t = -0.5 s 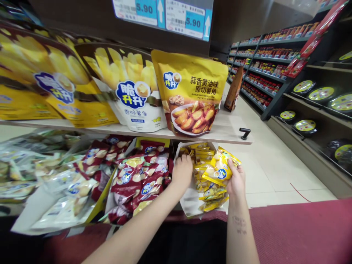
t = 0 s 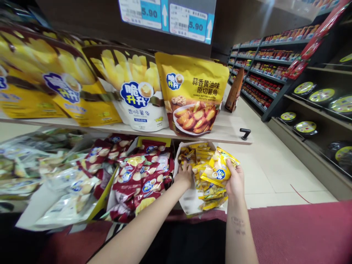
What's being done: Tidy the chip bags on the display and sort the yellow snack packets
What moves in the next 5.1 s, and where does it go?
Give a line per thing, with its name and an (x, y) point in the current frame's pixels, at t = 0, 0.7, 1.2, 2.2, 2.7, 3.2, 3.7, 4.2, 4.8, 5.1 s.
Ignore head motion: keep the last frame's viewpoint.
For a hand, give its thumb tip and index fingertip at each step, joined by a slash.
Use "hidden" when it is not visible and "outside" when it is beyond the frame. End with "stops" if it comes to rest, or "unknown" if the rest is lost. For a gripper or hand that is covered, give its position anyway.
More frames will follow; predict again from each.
yellow snack packet: (219, 169) (207, 173) (187, 163) (188, 166) (188, 166) (190, 157) (202, 161) (216, 158) stops
left hand: (188, 176)/(190, 166) (200, 170)/(198, 156) (175, 167)/(181, 162) (186, 182)/(190, 171) (188, 182)/(191, 177) (190, 163)/(193, 164) (192, 168)/(189, 167) (182, 156)/(185, 156) (184, 154)/(185, 152) (183, 154)/(187, 155)
right hand: (227, 160)/(228, 159) (212, 164)/(213, 162) (203, 174)/(204, 166) (214, 177)/(209, 170) (213, 177)/(209, 170) (214, 177)/(209, 169) (206, 164)/(205, 160) (216, 161)/(218, 157) stops

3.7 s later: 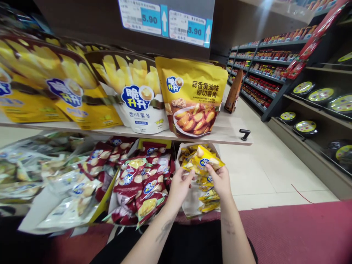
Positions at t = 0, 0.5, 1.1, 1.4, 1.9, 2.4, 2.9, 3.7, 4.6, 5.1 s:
yellow snack packet: (202, 162) (216, 159) (216, 159) (215, 160) (202, 165) (193, 164) (189, 163) (189, 165) (190, 165) (193, 166)
left hand: (193, 170)/(190, 168) (183, 158)/(186, 158) (185, 156)/(185, 153) (184, 155)/(187, 157) (196, 170)/(196, 161) (184, 167)/(187, 164) (189, 179)/(193, 166) (186, 182)/(187, 175) (180, 168)/(181, 165) (184, 168)/(185, 157)
right hand: (207, 165)/(206, 161) (217, 162)/(218, 158) (216, 163)/(218, 158) (216, 163)/(218, 158) (204, 169)/(204, 165) (216, 168)/(210, 163) (211, 175)/(210, 172) (219, 176)/(213, 173) (218, 172)/(211, 168) (220, 171)/(213, 169)

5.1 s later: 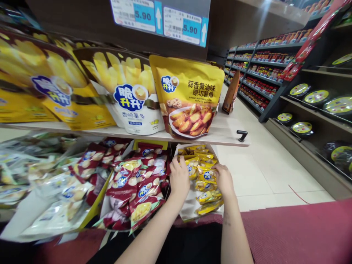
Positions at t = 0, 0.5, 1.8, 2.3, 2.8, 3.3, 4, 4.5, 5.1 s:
left hand: (180, 170)/(182, 159) (184, 183)/(190, 177) (174, 174)/(178, 172) (178, 177)/(179, 171) (196, 182)/(198, 172) (185, 173)/(185, 171) (200, 210)/(203, 209) (189, 208)/(195, 207) (186, 212)/(190, 203)
right hand: (217, 172)/(210, 170) (220, 175)/(214, 172) (212, 170)/(211, 163) (219, 172)/(215, 170) (208, 180)/(204, 175) (215, 181)/(204, 177) (223, 175)/(222, 173) (224, 181)/(221, 177) (193, 180)/(189, 175)

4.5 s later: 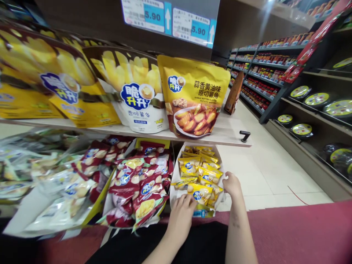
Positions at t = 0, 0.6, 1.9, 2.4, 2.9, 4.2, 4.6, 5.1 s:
yellow snack packet: hidden hidden (186, 186) (191, 182) (190, 188) (192, 178) (187, 184) (184, 190)
yellow snack packet: (199, 195) (199, 195) (199, 195) (199, 195) (199, 195) (199, 195) (206, 196) (206, 187)
left hand: (190, 207)/(196, 206) (187, 210)/(191, 201) (186, 200)/(190, 191) (183, 191)/(185, 186) (189, 198)/(191, 181) (188, 182)/(181, 172) (188, 194)/(181, 185) (188, 200)/(180, 190)
right hand: (225, 181)/(222, 177) (194, 179)/(191, 175) (204, 182)/(199, 173) (200, 170)/(200, 168) (214, 167)/(216, 168) (204, 188)/(207, 174) (213, 200)/(212, 190) (214, 181)/(211, 180)

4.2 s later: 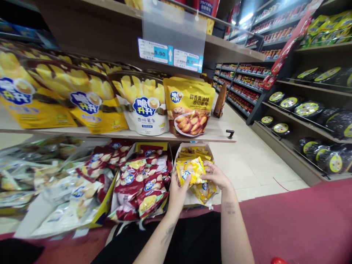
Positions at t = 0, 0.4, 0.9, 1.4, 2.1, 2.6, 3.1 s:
yellow snack packet: (190, 172) (186, 177) (185, 182) (179, 207) (161, 182) (163, 185) (162, 185)
yellow snack packet: (205, 189) (201, 187) (200, 181) (197, 181) (198, 192) (198, 192) (198, 195)
left hand: (187, 175)/(181, 169) (188, 184)/(181, 179) (188, 189)/(181, 183) (177, 214)/(170, 203) (161, 187)/(152, 182) (164, 188)/(155, 184) (163, 190)/(154, 185)
right hand: (201, 177)/(202, 167) (209, 192)/(208, 184) (209, 175)/(207, 175) (185, 190)/(178, 173) (197, 173)/(198, 168) (197, 177)/(199, 172) (202, 190)/(202, 182)

